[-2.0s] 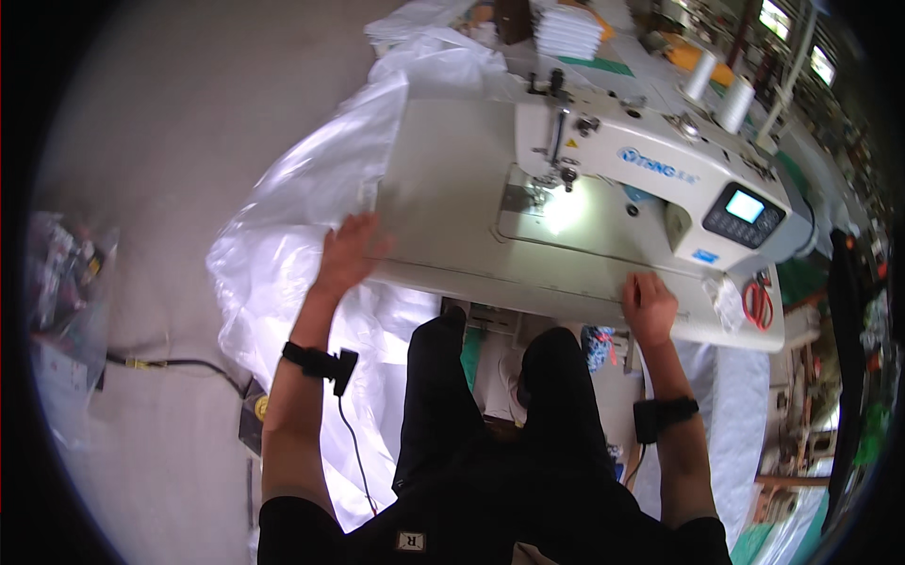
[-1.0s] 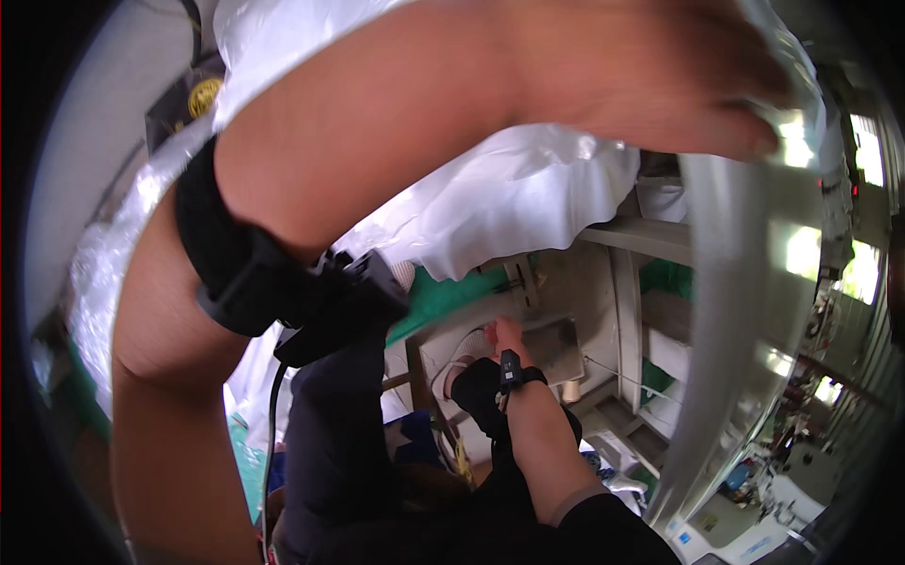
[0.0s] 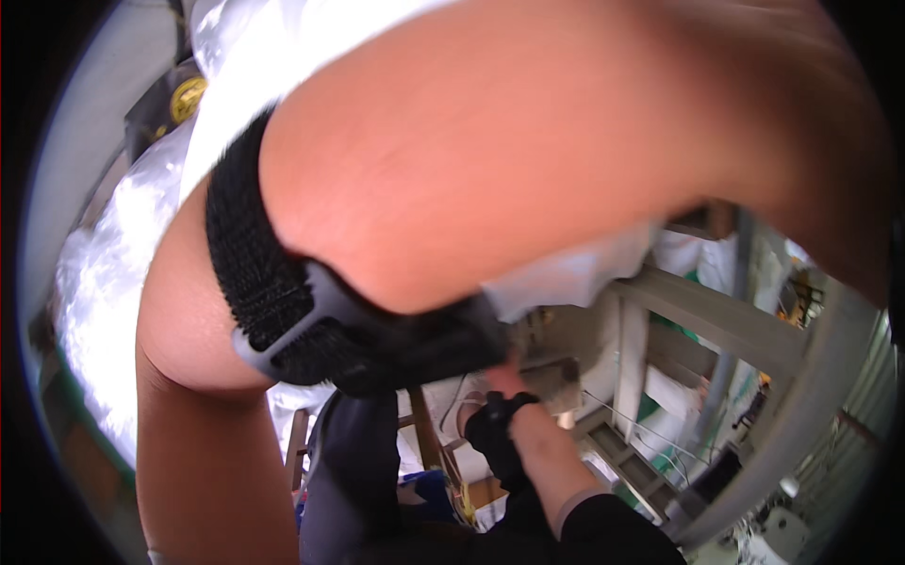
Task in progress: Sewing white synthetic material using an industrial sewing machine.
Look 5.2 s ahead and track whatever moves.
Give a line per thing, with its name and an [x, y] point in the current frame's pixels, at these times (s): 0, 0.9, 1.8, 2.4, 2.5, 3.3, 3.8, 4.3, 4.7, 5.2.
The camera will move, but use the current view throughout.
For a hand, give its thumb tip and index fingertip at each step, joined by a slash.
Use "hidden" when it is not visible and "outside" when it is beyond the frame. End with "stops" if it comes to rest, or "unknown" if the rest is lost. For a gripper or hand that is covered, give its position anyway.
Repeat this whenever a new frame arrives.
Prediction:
black thread snips: hidden outside [676, 560] [688, 544] stops
white bag with clear plastic liner: [297, 49] [855, 262] [796, 374] [767, 336] [765, 327] [777, 401] [777, 413] [774, 392] [774, 372] [778, 351]
left hand: [814, 198]/[836, 175] [800, 488]/[805, 481] [697, 516]/[724, 496] [731, 478]/[745, 461] [733, 475]/[747, 460] [729, 482]/[747, 464] [708, 499]/[729, 480] [708, 496]/[739, 474] [725, 490]/[759, 455] [768, 438]/[792, 402]
right hand: [489, 349]/[488, 348] outside [684, 533]/[695, 530] [602, 544]/[637, 514] [605, 526]/[639, 500] outside outside [628, 559]/[657, 547] [647, 549]/[674, 540] [694, 511]/[713, 499]

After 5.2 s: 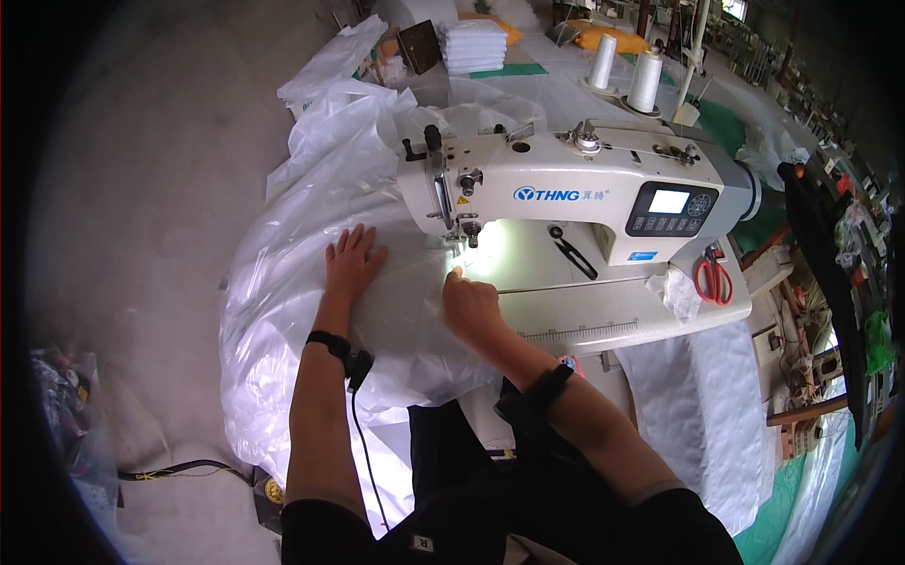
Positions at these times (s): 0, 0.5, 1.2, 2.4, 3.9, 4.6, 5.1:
white bag with clear plastic liner: [339, 268] [350, 304] [345, 322] [345, 293] [339, 299] [342, 318] [351, 309]
left hand: [383, 253]/[371, 230] [385, 368]/[373, 339] [316, 372]/[302, 365] [231, 355]/[234, 367] [330, 357]/[318, 304] [489, 406]/[483, 399] [352, 339]/[330, 316]
right hand: [459, 296]/[461, 270] [496, 408]/[491, 406] [478, 374]/[469, 380] [471, 360]/[471, 324] [496, 385]/[489, 377] [497, 386]/[490, 376] [506, 369]/[496, 366]

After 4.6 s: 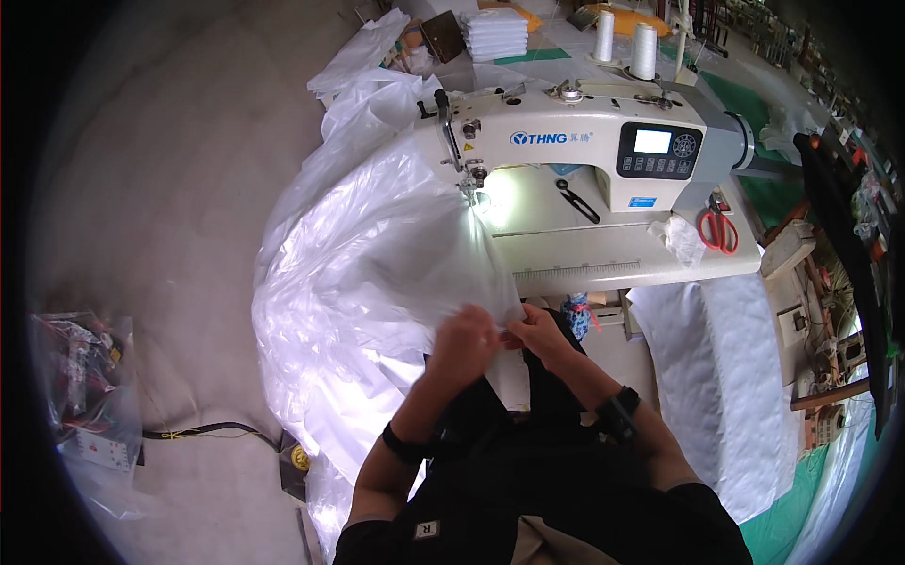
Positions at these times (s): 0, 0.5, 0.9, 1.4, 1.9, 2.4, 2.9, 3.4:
left hand: [497, 333]/[491, 328] [379, 285]/[359, 266] [459, 342]/[448, 312] [461, 349]/[444, 326] [328, 254]/[333, 241] [401, 385]/[396, 388] [395, 311]/[374, 293] [387, 388]/[381, 356]
right hand: [508, 322]/[502, 315] [516, 307]/[508, 305] [518, 318]/[511, 327] [500, 318]/[493, 318] [485, 219]/[475, 213] [515, 318]/[510, 315] [515, 303]/[513, 299] [527, 320]/[533, 291]

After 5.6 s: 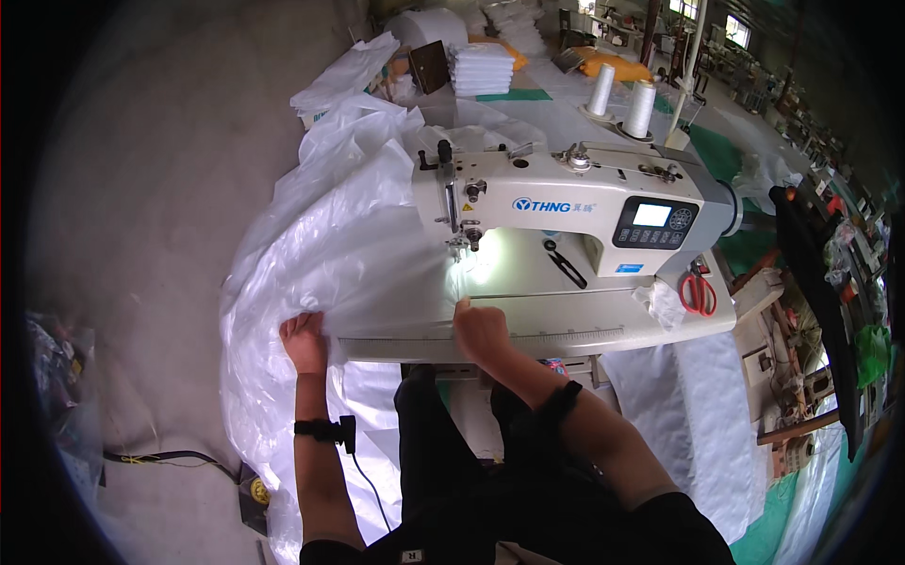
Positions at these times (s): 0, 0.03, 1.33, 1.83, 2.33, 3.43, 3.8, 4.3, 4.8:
white bag with clear plastic liner: [332, 261] [332, 262] [333, 306] [403, 350] [359, 340] [324, 361] [333, 358] [346, 347] [346, 347]
left hand: [313, 330]/[320, 316] [313, 327]/[320, 313] [445, 411]/[441, 401] [275, 345]/[236, 347] [166, 382]/[167, 391] [448, 368]/[417, 372] [449, 388]/[430, 390] [341, 417]/[346, 406] [408, 363]/[403, 334]
right hand: [466, 323]/[469, 313] [466, 319]/[469, 307] [415, 442]/[403, 403] [638, 385]/[615, 378] [504, 415]/[502, 413] [710, 513]/[716, 513] [702, 514]/[706, 522] [706, 522]/[707, 531] [696, 540]/[693, 549]

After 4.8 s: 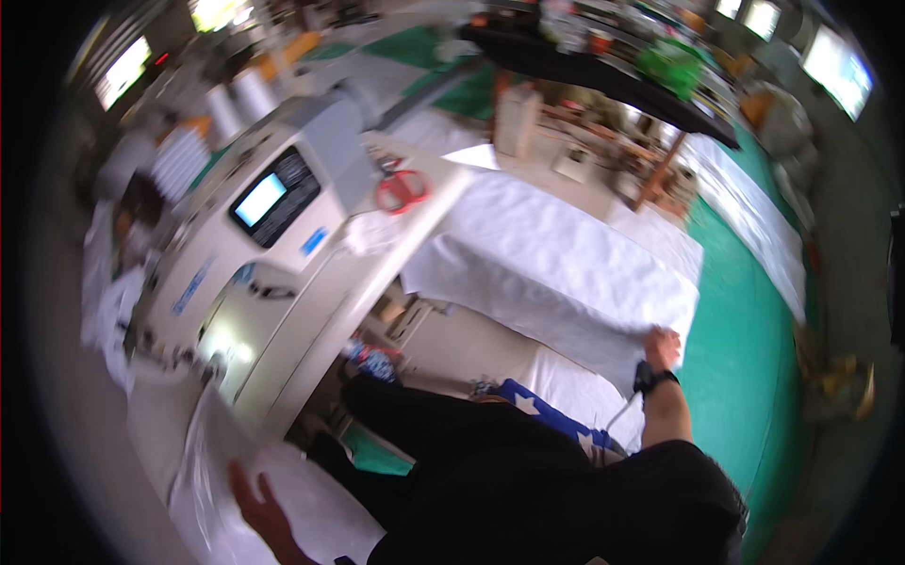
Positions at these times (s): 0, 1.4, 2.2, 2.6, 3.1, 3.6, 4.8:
white bag with clear plastic liner: [254, 487] [254, 487] [254, 487] [254, 487] [254, 487] [254, 487] [269, 432]
white woven sheet: hidden [556, 260] [470, 308] [241, 387] [161, 553] [259, 517] [267, 553]
white woven sheet: hidden hidden hidden [553, 263] [522, 287] [515, 332] [515, 332]
left hand: [262, 477]/[239, 463] [235, 437]/[215, 429] [370, 393]/[362, 381] [169, 523]/[171, 525] outside outside [215, 436]/[201, 425]
right hand: [660, 330]/[668, 336] [583, 270]/[601, 269] [570, 296]/[574, 273] [652, 237]/[652, 240] [588, 244]/[592, 246] [372, 337]/[360, 336] [269, 461]/[279, 471]

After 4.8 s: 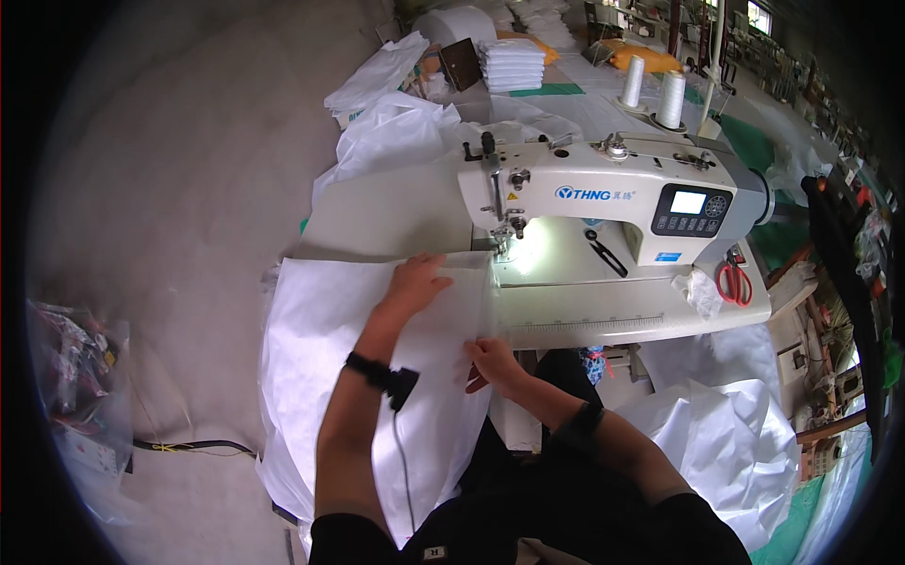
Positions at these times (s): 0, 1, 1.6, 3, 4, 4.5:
white bag with clear plastic liner: [460, 318] [457, 322] [463, 325] [471, 331] [462, 319] [476, 334]
white woven sheet: [361, 388] [372, 365] [384, 366] [378, 368] stops
left hand: [445, 282]/[440, 263] [471, 259]/[462, 249] [490, 257]/[483, 266] [495, 255]/[494, 261] [501, 258]/[495, 265] [507, 254]/[502, 263]
right hand: [467, 345]/[460, 358] [499, 359]/[499, 375] [514, 327]/[520, 312] [501, 269]/[502, 272] [490, 352]/[484, 354] [499, 275]/[501, 291]

